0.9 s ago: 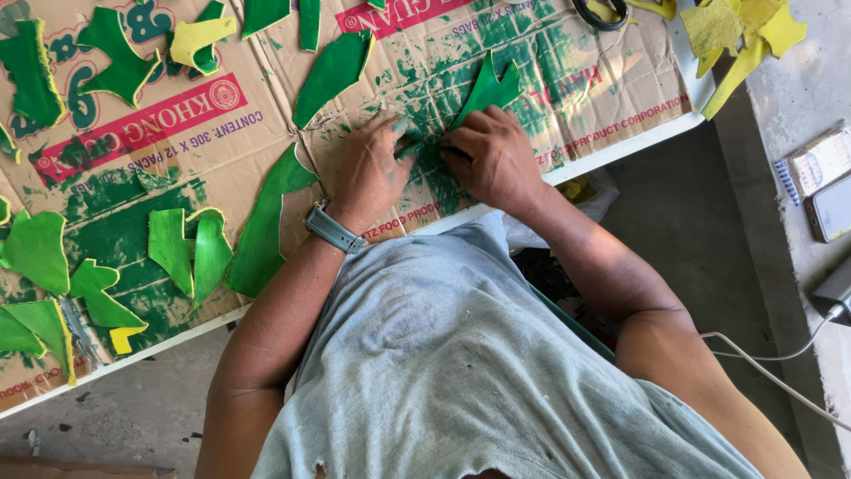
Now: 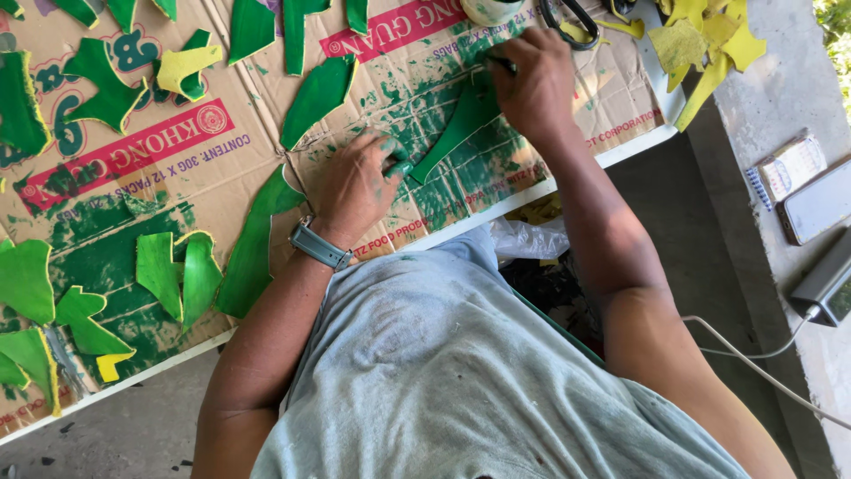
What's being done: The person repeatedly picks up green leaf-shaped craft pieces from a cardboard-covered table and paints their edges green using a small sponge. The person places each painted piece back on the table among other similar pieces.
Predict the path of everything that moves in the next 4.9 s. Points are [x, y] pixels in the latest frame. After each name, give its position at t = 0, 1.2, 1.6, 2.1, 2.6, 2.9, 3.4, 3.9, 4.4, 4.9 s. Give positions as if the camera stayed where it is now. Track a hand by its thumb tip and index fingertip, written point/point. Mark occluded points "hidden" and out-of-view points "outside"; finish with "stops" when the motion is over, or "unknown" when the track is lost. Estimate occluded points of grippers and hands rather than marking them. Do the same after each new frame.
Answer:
forked green leaf-shaped piece: [460, 122] [472, 99] [457, 123] [466, 110] [461, 119] [457, 120] [464, 113] [463, 110] [296, 113] [247, 112]
small paint-soaked sponge: [499, 60] [450, 141] [492, 103] [448, 154] [501, 98] [487, 128] [487, 62] [530, 78] [502, 84] [500, 81]
left hand: [401, 169]/[394, 152] [401, 167]/[394, 139] [417, 165]/[412, 150] [408, 168]/[404, 148] [412, 173]/[412, 158] [410, 171]/[407, 158] [407, 169]/[399, 155] [432, 162]/[419, 146] [291, 172]/[271, 163] [243, 164]/[219, 158]
right hand: [483, 70]/[483, 64] [449, 147]/[455, 136] [479, 110]/[480, 103] [448, 155]/[447, 145] [489, 100]/[489, 94] [476, 127]/[473, 121] [485, 58]/[486, 51] [533, 80]/[538, 70] [515, 82]/[520, 78] [508, 83]/[515, 80]

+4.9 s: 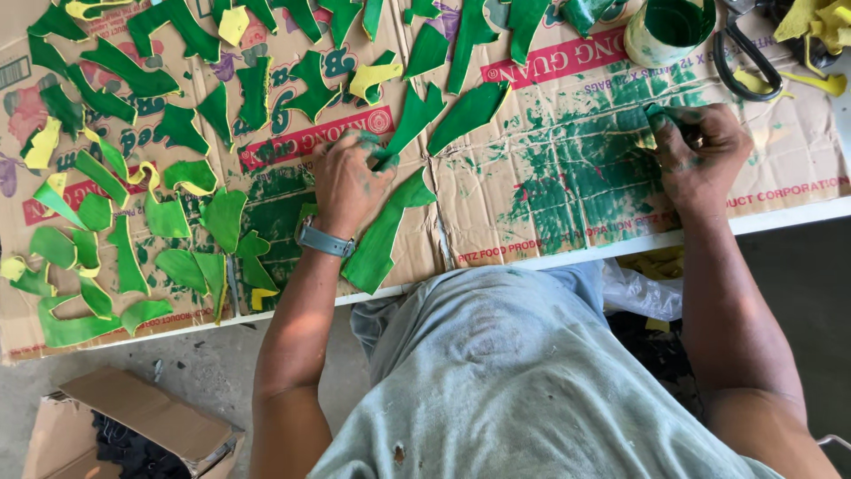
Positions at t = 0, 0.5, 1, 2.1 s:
small paint-soaked sponge: [654, 124] [662, 115] [665, 114] [734, 100]
small curved light green piece: [340, 248] [340, 248] [341, 246] [586, 188]
left hand: [393, 165]/[376, 157] [287, 152]/[280, 136] [345, 226]/[344, 194] [550, 192]/[563, 147]
right hand: [663, 127]/[672, 124] [678, 125]/[685, 122] [677, 114]/[686, 113] [733, 104]/[738, 109]

